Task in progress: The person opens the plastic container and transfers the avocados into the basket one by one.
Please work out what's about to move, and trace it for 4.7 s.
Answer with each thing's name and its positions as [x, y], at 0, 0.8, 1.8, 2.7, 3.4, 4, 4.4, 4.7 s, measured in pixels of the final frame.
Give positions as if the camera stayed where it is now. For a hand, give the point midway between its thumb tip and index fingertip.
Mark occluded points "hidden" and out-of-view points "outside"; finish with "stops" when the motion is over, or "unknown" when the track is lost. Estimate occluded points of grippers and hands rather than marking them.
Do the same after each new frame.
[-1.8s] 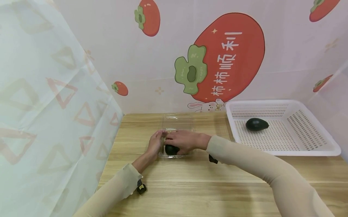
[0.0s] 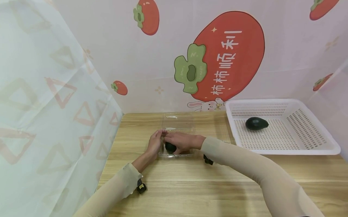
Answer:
dark green avocado: [171, 147] [171, 146] [172, 144] [174, 142] [178, 140] [183, 137] [187, 137] [190, 136]
right hand: [168, 149] [169, 149] [169, 147] [170, 144] [176, 143] [182, 141] [186, 140] [188, 140]

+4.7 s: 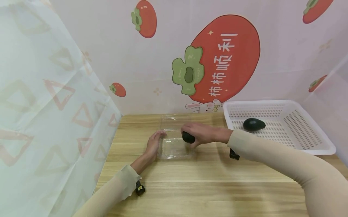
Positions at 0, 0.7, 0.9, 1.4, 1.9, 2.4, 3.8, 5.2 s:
dark green avocado: [188, 137] [195, 134] [197, 134] [204, 132] [213, 127] [221, 121] [248, 108] [271, 107]
right hand: [186, 141] [194, 138] [196, 137] [202, 135] [210, 130] [218, 124] [246, 112] [269, 111]

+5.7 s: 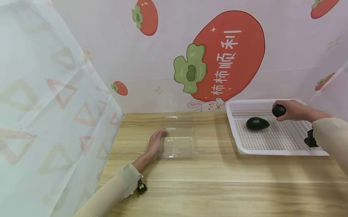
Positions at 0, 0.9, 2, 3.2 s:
dark green avocado: [279, 110] [277, 118] [275, 122] [274, 123]
right hand: [277, 115] [277, 123] [277, 127] [273, 127]

